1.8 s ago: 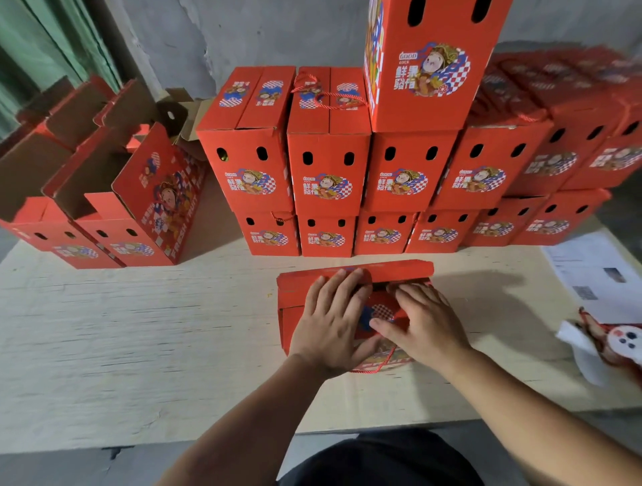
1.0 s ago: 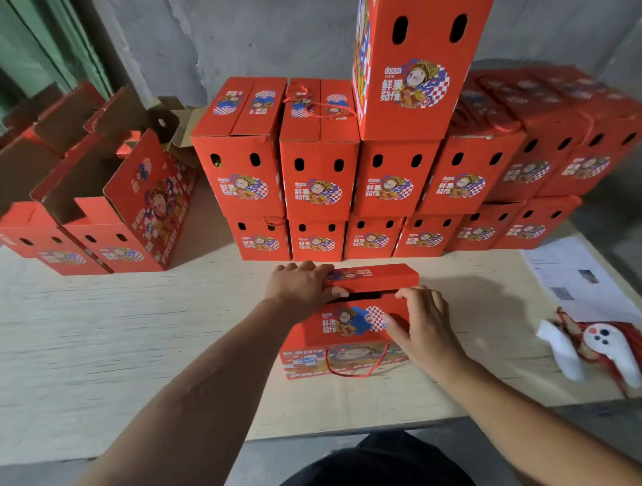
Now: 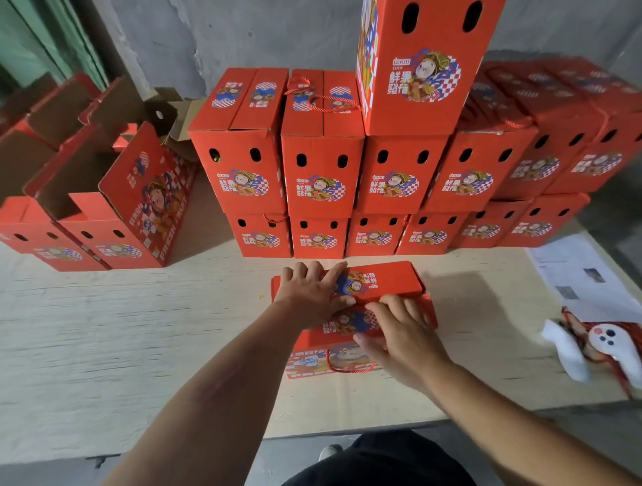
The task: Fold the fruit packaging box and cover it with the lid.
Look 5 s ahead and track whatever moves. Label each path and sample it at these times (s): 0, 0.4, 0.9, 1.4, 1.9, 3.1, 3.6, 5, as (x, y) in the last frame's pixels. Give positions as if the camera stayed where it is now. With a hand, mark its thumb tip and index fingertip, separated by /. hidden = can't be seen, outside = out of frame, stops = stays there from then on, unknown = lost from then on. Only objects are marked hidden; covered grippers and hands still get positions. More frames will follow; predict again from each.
red fruit gift box with rope handle: (351, 317) (354, 317) (349, 316) (348, 316) (347, 314) (369, 313) (359, 299) (374, 305)
left hand: (352, 298)/(339, 260) (354, 300)/(338, 264) (356, 293)/(337, 269) (350, 284)/(337, 267) (341, 356)/(326, 292) (356, 265)/(373, 248) (310, 294)/(317, 294) (299, 262)/(296, 273)
right hand: (356, 333)/(368, 311) (353, 354)/(365, 303) (358, 344)/(367, 295) (375, 294)/(386, 263) (375, 287)/(389, 258) (344, 275)/(331, 270) (359, 216)/(366, 245) (434, 264)/(432, 253)

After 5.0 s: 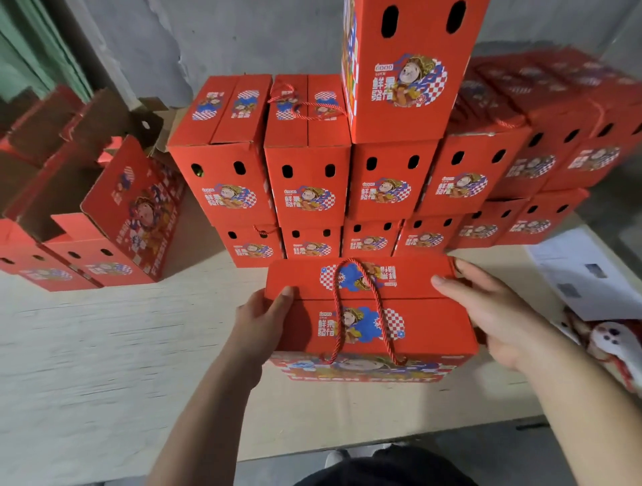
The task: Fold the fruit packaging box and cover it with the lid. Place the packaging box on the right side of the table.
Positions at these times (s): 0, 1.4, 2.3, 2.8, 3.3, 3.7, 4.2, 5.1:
red fruit gift box with rope handle: (369, 319) outside (557, 20) (544, 54) stops
red fruit gift box with rope handle: (105, 218) (105, 218) (105, 218) (105, 218) (105, 218) (105, 218) (105, 218) (123, 223)
left hand: (289, 280)/(287, 290) outside outside outside/(613, 13) (444, 169)/(460, 133) (119, 269)/(123, 236) (57, 265)/(59, 239) (103, 281)/(96, 258)
right hand: (429, 277)/(427, 264) outside outside (576, 102)/(625, 13) (429, 204)/(439, 125) (129, 283)/(107, 222) (37, 280)/(24, 254) (123, 275)/(112, 250)

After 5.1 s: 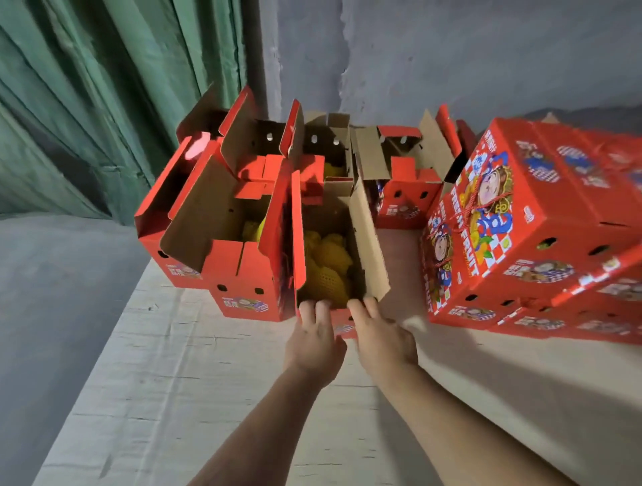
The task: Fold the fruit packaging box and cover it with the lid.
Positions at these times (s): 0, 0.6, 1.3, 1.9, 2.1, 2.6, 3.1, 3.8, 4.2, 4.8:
red fruit gift box with rope handle: (331, 259) (477, 365) (639, 426) (631, 425) (625, 427) (618, 429) outside (615, 432) (630, 438) (590, 399)
left hand: (337, 335)/(327, 305) outside/(575, 428) outside/(635, 380) (636, 416)/(621, 393) outside/(608, 399) outside/(594, 411) outside/(630, 381) outside/(618, 362) outside/(628, 380) (616, 417)/(545, 365)
right hand: (365, 333)/(353, 300) (620, 444)/(583, 398) outside outside outside outside outside outside outside outside

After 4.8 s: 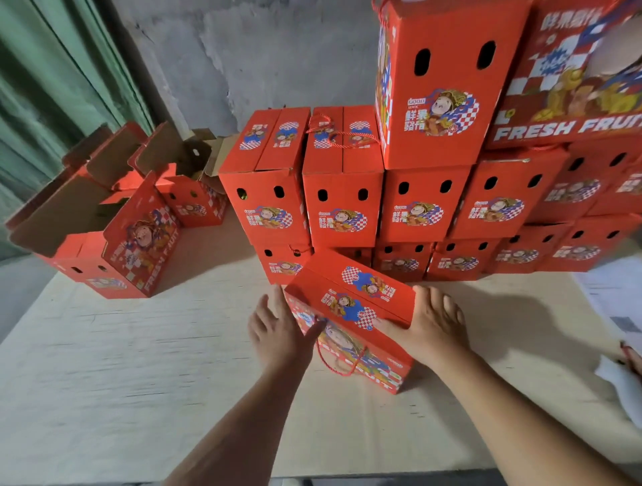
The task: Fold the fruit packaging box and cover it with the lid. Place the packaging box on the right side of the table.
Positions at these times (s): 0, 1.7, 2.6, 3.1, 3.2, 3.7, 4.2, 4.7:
red fruit gift box with rope handle: (351, 319) (360, 330) (356, 340) (335, 124) (322, 82) (324, 88) (325, 104) (360, 94)
left hand: (325, 320)/(274, 288) (285, 340)/(300, 342) (291, 274)/(267, 259) outside outside (310, 45)/(282, 57) (293, 84)/(288, 63) (213, 188)/(231, 187)
right hand: (376, 321)/(415, 292) (307, 221)/(304, 248) (377, 399)/(408, 367) (465, 151)/(422, 116) (333, 59)/(327, 60) (303, 99)/(335, 60) (309, 111)/(371, 36) (206, 214)/(212, 195)

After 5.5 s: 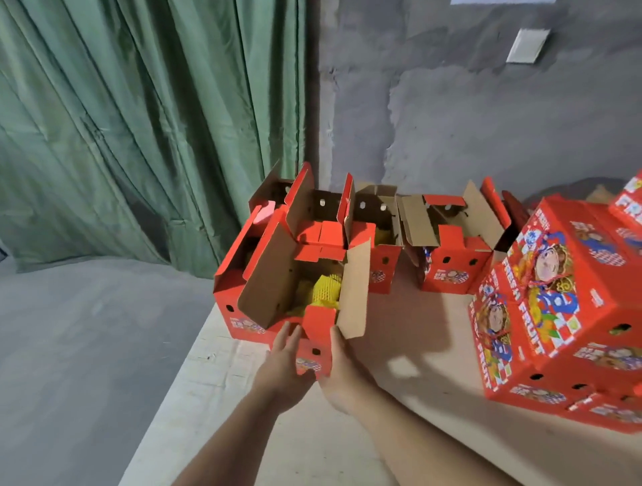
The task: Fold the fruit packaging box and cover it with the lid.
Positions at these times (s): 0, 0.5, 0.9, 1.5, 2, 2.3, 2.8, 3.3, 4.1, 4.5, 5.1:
red fruit gift box with rope handle: (313, 296) (321, 322) (496, 454) outside outside outside outside outside outside outside outside
left hand: (317, 368)/(299, 321) (304, 398)/(309, 391) outside outside outside/(596, 485) outside outside outside outside/(639, 454) outside/(619, 452) outside/(631, 459)
right hand: (318, 370)/(333, 321) (360, 430)/(353, 401) outside outside outside outside outside outside outside outside outside

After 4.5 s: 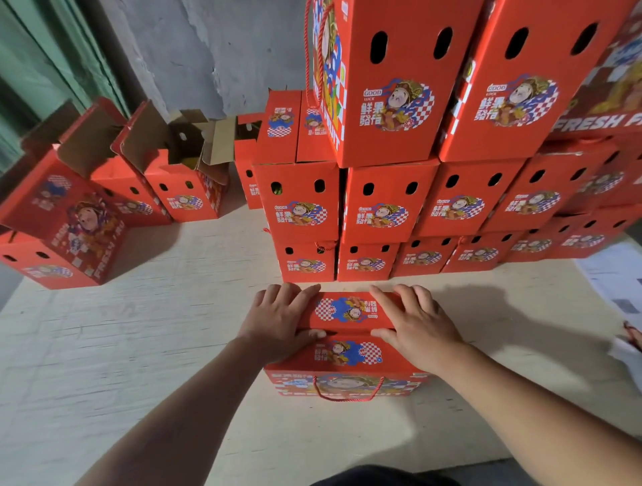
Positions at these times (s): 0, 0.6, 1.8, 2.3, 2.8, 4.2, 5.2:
left hand: (328, 331)/(313, 285) (321, 311)/(309, 286) (338, 325)/(318, 287) (342, 325)/(315, 275) (341, 359)/(312, 303) (339, 381)/(312, 324) (345, 375)/(316, 301)
right hand: (372, 332)/(376, 284) (358, 358)/(370, 317) (364, 392)/(364, 333) (359, 384)/(359, 327) (355, 380)/(367, 326) (360, 364)/(381, 320) (360, 382)/(373, 299)

